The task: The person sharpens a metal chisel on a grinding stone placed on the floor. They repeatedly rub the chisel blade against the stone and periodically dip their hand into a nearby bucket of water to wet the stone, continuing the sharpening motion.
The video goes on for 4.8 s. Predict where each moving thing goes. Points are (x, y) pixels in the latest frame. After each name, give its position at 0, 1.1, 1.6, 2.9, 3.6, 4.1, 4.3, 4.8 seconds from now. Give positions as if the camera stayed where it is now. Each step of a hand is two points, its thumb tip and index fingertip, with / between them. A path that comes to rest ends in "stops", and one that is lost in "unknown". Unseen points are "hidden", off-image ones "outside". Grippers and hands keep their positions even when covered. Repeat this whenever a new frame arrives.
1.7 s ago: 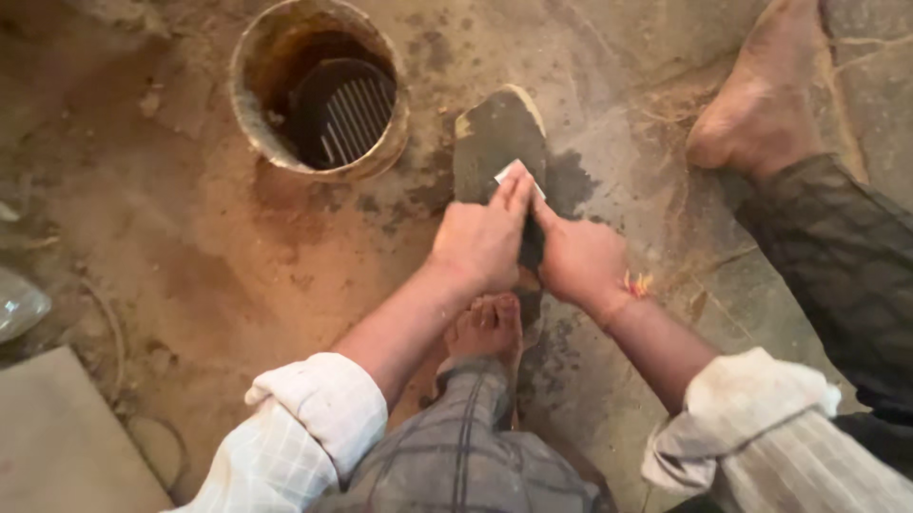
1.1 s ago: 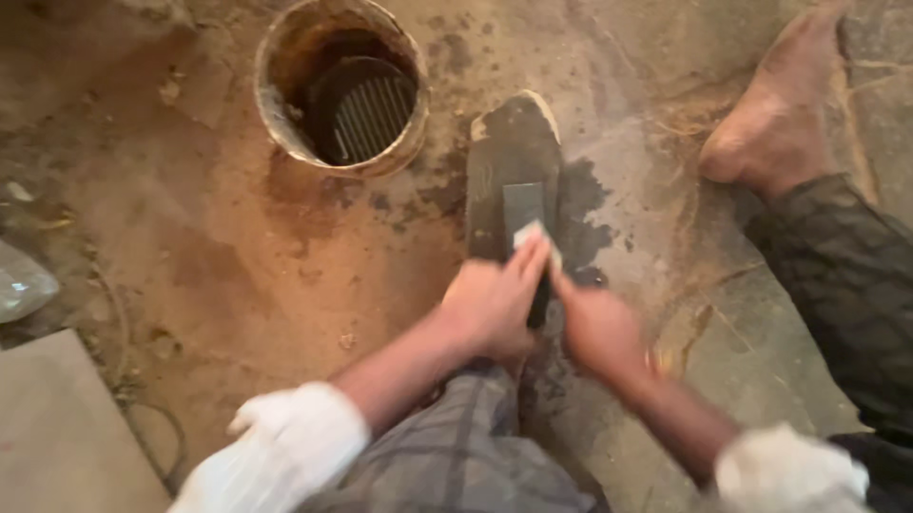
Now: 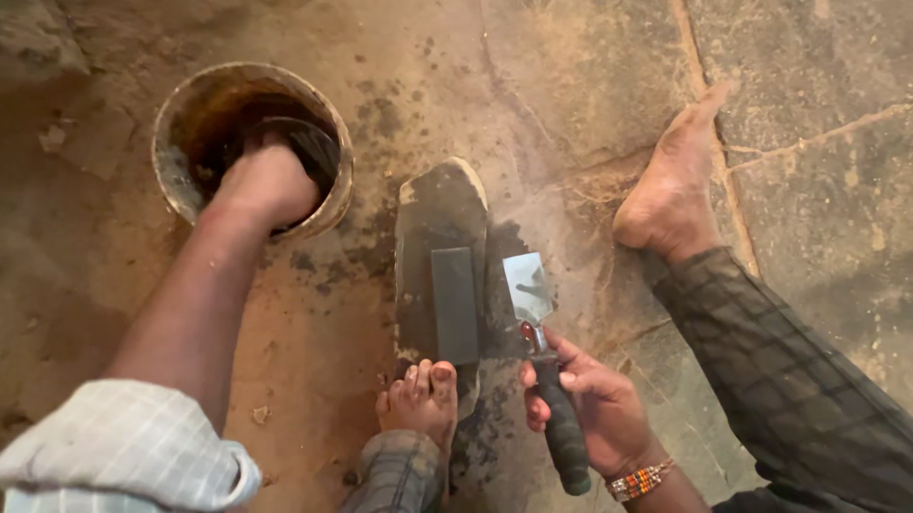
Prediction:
metal chisel with dark handle: (544, 361) (525, 365) (520, 397) (522, 391) (504, 336) (494, 326) (492, 352) (484, 334)
left hand: (442, 353)/(420, 337) (515, 387)/(501, 295) (495, 337)/(473, 286) (465, 309)/(465, 312) (472, 336)/(462, 314) (465, 379)/(443, 301) (463, 413)/(449, 325) (458, 401)/(439, 298)
right hand: (570, 377)/(528, 330) (550, 372)/(508, 332) (547, 417)/(494, 368) (547, 409)/(506, 364) (510, 366)/(501, 316) (492, 357)/(485, 313) (497, 380)/(486, 336) (486, 357)/(475, 315)

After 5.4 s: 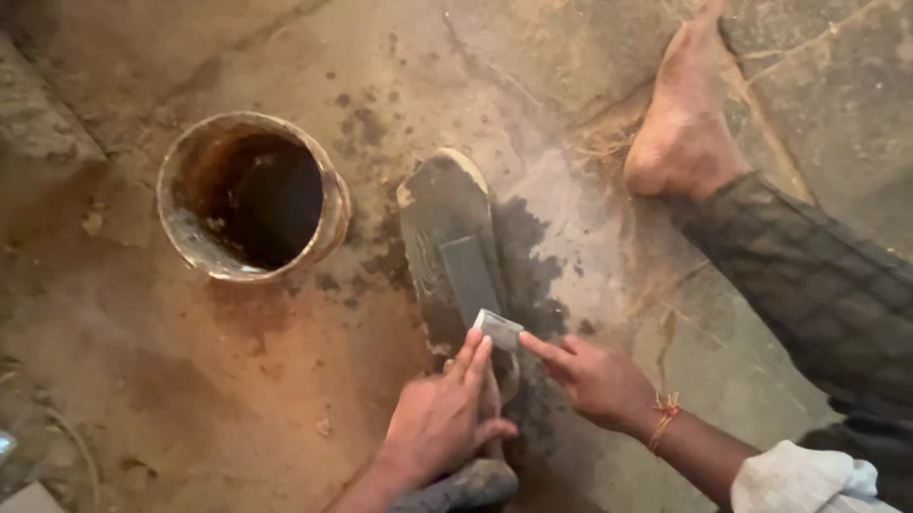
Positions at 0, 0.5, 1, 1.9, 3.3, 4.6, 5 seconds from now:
metal chisel with dark handle: (532, 349) (531, 345) (530, 344) (517, 313) (500, 270) (507, 255) (518, 299)
left hand: (512, 414)/(476, 312) (509, 414)/(475, 317) (510, 411)/(473, 317) (507, 379)/(463, 285) (501, 346)/(455, 260) (503, 335)/(454, 245) (514, 385)/(466, 284)
right hand: (538, 358)/(510, 322) (543, 356)/(511, 318) (542, 354)/(511, 317) (522, 340)/(503, 293) (516, 311)/(498, 269) (530, 287)/(502, 256) (544, 320)/(511, 290)

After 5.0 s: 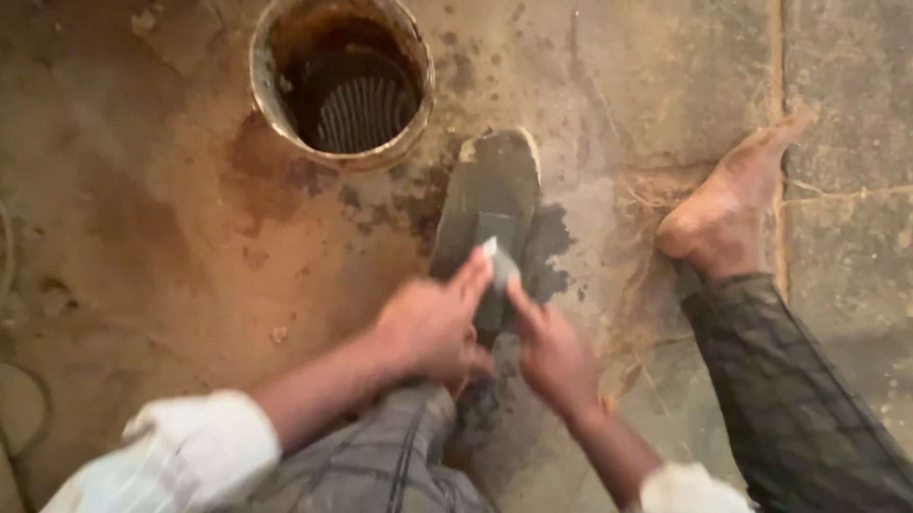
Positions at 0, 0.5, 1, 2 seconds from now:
metal chisel with dark handle: (518, 296) (517, 285) (522, 281) (529, 271)
left hand: (485, 370)/(480, 262) (486, 360)/(476, 256) (478, 352)/(478, 250) (497, 343)/(494, 242)
right hand: (527, 327)/(511, 287) (524, 317)/(512, 278) (531, 319)/(514, 276) (531, 309)/(526, 264)

